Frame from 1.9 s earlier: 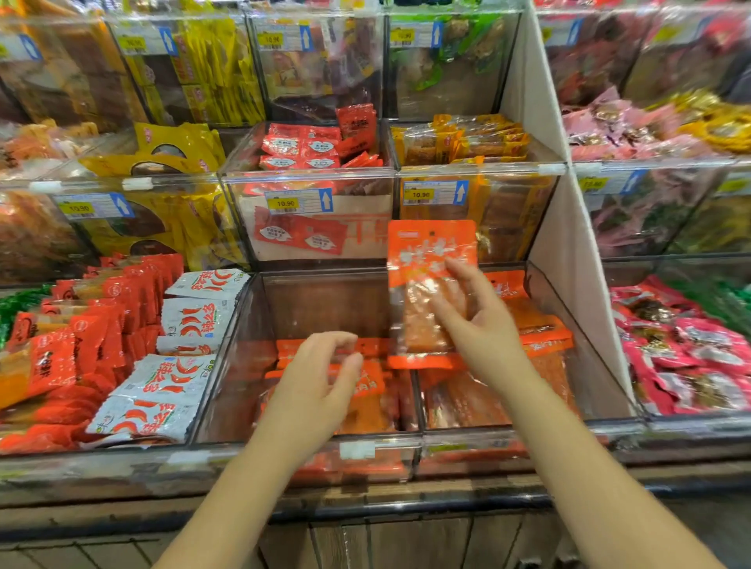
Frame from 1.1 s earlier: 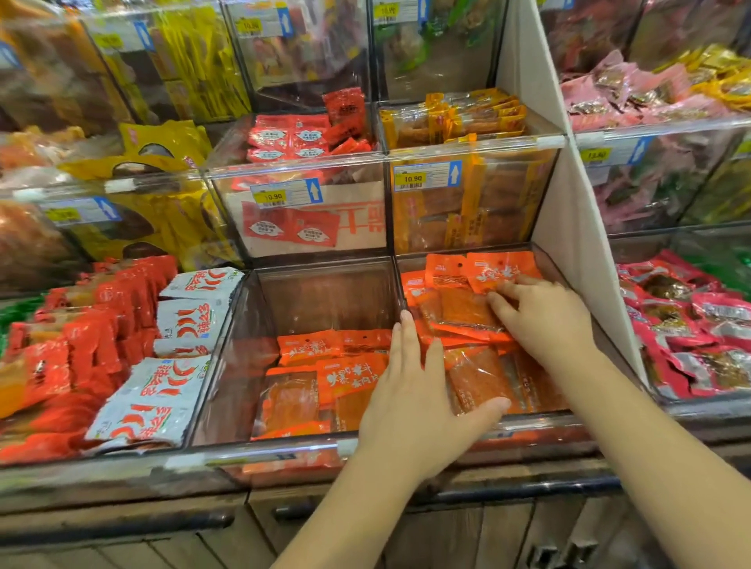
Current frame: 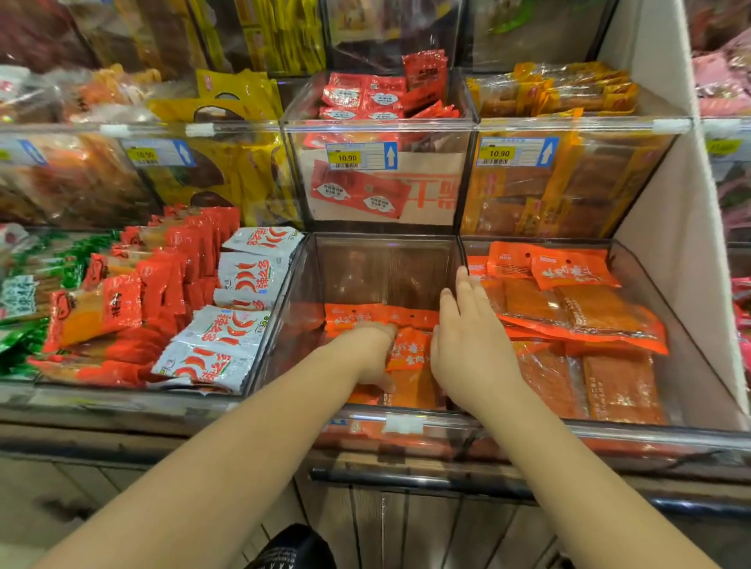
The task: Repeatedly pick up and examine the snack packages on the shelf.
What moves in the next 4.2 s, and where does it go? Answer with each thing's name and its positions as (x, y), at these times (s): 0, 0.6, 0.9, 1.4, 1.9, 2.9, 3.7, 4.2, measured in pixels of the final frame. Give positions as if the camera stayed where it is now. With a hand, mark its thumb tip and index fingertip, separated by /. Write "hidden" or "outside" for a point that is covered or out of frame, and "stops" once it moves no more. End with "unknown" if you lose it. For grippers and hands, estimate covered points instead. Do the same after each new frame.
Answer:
orange snack packet: (405, 375) (388, 331) (391, 305) (413, 275) (411, 272) (406, 277) (406, 279) (411, 289)
left hand: (393, 386)/(394, 328) (363, 285)/(366, 283) (344, 248)/(354, 252) (381, 310)/(391, 301) (372, 299)/(398, 303) (372, 309)/(389, 294) (370, 307)/(375, 283) (378, 312)/(380, 290)
right hand: (439, 319)/(448, 278) (461, 286)/(457, 266) (431, 295)/(420, 294) (454, 288)/(439, 297) (453, 292)/(437, 300) (442, 296)/(441, 275) (445, 299)/(443, 267) (426, 308)/(447, 244)

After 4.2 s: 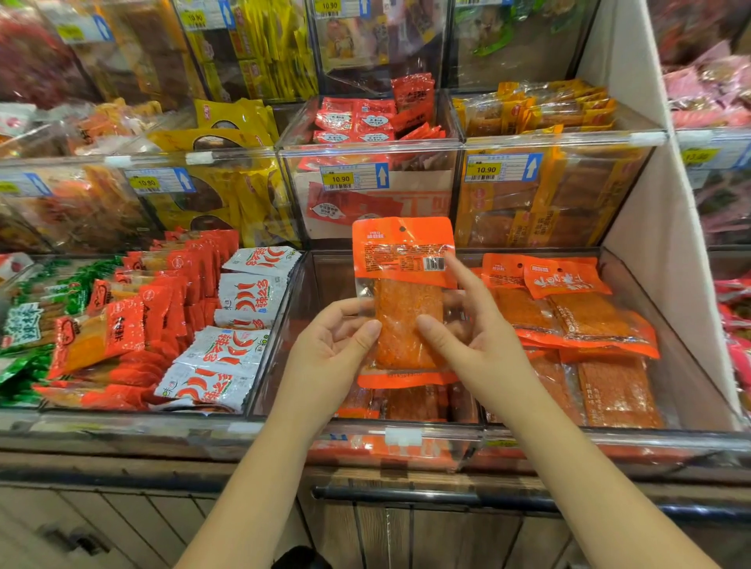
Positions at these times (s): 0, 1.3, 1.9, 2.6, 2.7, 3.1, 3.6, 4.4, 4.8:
orange snack packet: (406, 303) (507, 293) stops
orange snack packet: hidden (344, 379) (344, 379) (350, 389) (353, 389) (364, 369) (394, 322) (391, 305) (390, 300)
left hand: (376, 326)/(377, 304) (571, 416)/(492, 324) (455, 389)/(449, 331) (357, 397)/(327, 353) (349, 401)/(320, 352) (358, 373)/(338, 359) (380, 315)/(376, 315) (363, 313)/(382, 315) (362, 313)/(380, 306)
right hand: (421, 321)/(439, 258) (505, 292)/(507, 285) (481, 289)/(483, 281) (409, 341)/(429, 299) (410, 343)/(428, 301) (420, 332)/(430, 298) (436, 309)/(429, 306) (428, 316)/(421, 320) (429, 317)/(423, 323)

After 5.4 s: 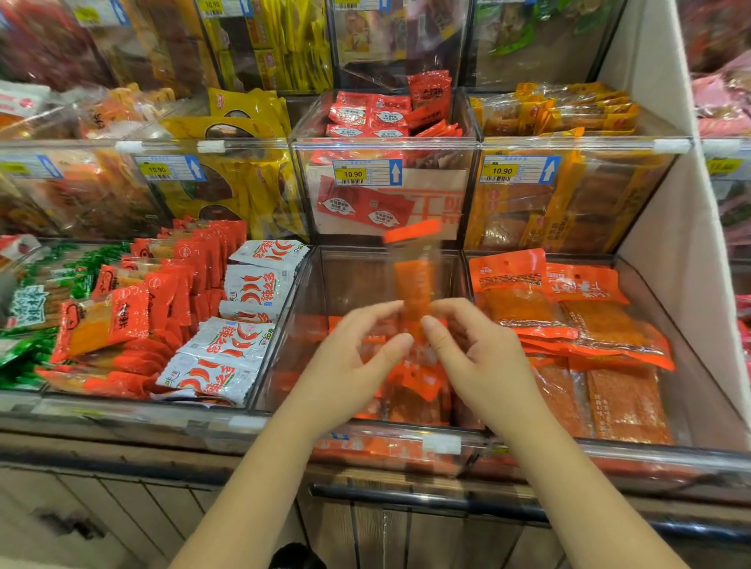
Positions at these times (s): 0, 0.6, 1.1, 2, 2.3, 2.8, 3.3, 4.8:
orange snack packet: (415, 307) (401, 316) (404, 315) (406, 319) (408, 317) (590, 330) (632, 372) (631, 378)
left hand: (405, 342)/(401, 305) (372, 325)/(381, 304) (382, 331)/(378, 302) (384, 332)/(380, 301) (390, 337)/(386, 311) (514, 380)/(465, 310) (596, 429)/(495, 316) (369, 354)/(342, 340)
right hand: (428, 323)/(418, 317) (429, 323)/(440, 306) (428, 323)/(443, 322) (440, 314)/(438, 310) (420, 327)/(448, 260) (584, 318)/(590, 287) (585, 387)/(639, 347) (413, 329)/(441, 292)

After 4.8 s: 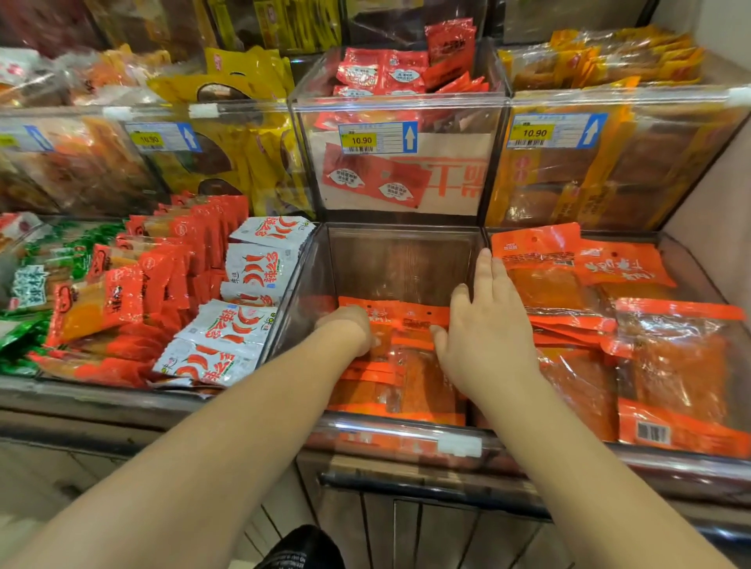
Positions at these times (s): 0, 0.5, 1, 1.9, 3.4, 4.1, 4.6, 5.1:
orange snack packet: (371, 337) (385, 267) (429, 286) (429, 280) (420, 286) (423, 302) (598, 337) (573, 360)
left hand: (381, 338)/(352, 323) (393, 292)/(371, 265) (380, 305)/(390, 296) (385, 307)/(382, 292) (380, 301)/(391, 279) (397, 306)/(400, 299) (607, 457)/(498, 303) (616, 454)/(500, 302)
right hand: (428, 314)/(460, 274) (457, 274)/(460, 252) (469, 295)/(456, 299) (461, 300)/(454, 288) (464, 298)/(461, 305) (436, 324)/(447, 255) (549, 343)/(595, 282) (542, 363)/(581, 305)

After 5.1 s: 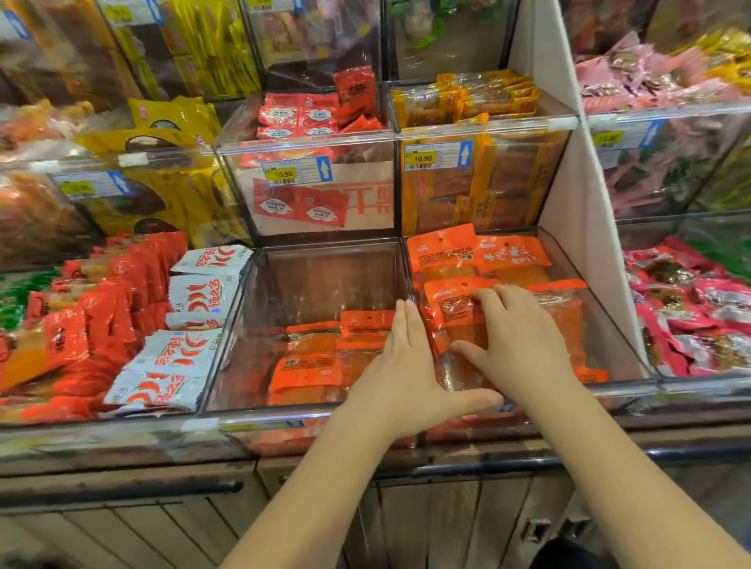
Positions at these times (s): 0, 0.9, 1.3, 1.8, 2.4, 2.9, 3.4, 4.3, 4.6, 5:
orange snack packet: (313, 343) (318, 340) (319, 336) (325, 302) (351, 304) (350, 298) (355, 290) (337, 298) (339, 308) (375, 302)
left hand: (499, 396)/(411, 296) (321, 339)/(304, 340) (322, 352)/(295, 321) (341, 309)/(312, 283) (321, 313)/(331, 312) (328, 319)/(319, 296) (336, 322)/(323, 299) (311, 310)/(322, 287) (321, 314)/(329, 294) (347, 324)/(346, 321)
right hand: (452, 341)/(476, 290) (354, 312)/(383, 271) (357, 313)/(383, 277) (361, 288)/(366, 274) (385, 292)/(371, 305) (377, 302)/(377, 284) (380, 295)/(381, 276) (375, 309)/(381, 302) (368, 309)/(388, 257) (385, 295)/(387, 254)

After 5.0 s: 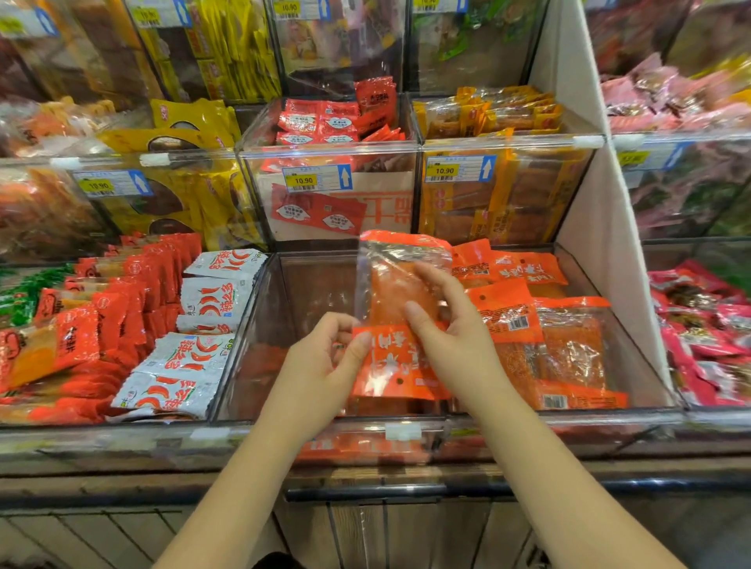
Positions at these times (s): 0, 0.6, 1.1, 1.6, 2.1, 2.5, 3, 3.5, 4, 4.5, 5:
orange snack packet: (402, 314) (538, 279) (529, 287) stops
orange snack packet: hidden (320, 385) (320, 385) (334, 391) (357, 378) (355, 327) (370, 316) (365, 305) (358, 299) (365, 298) (366, 303)
left hand: (366, 334)/(364, 332) (534, 400)/(448, 308) (493, 384)/(456, 324) (372, 390)/(358, 362) (365, 361)/(352, 344) (334, 297)/(329, 285) (345, 319)/(348, 314) (339, 318)/(349, 306) (387, 339)/(377, 302) (339, 317)/(344, 293) (336, 317)/(337, 296)
right hand: (406, 306)/(409, 265) (499, 278)/(527, 268) (509, 273)/(517, 271) (399, 324)/(409, 283) (401, 315)/(403, 291) (383, 305)/(382, 284) (412, 287)/(389, 292) (399, 306)/(394, 301) (392, 308)/(376, 304) (395, 309)/(398, 294) (395, 308)/(404, 279)

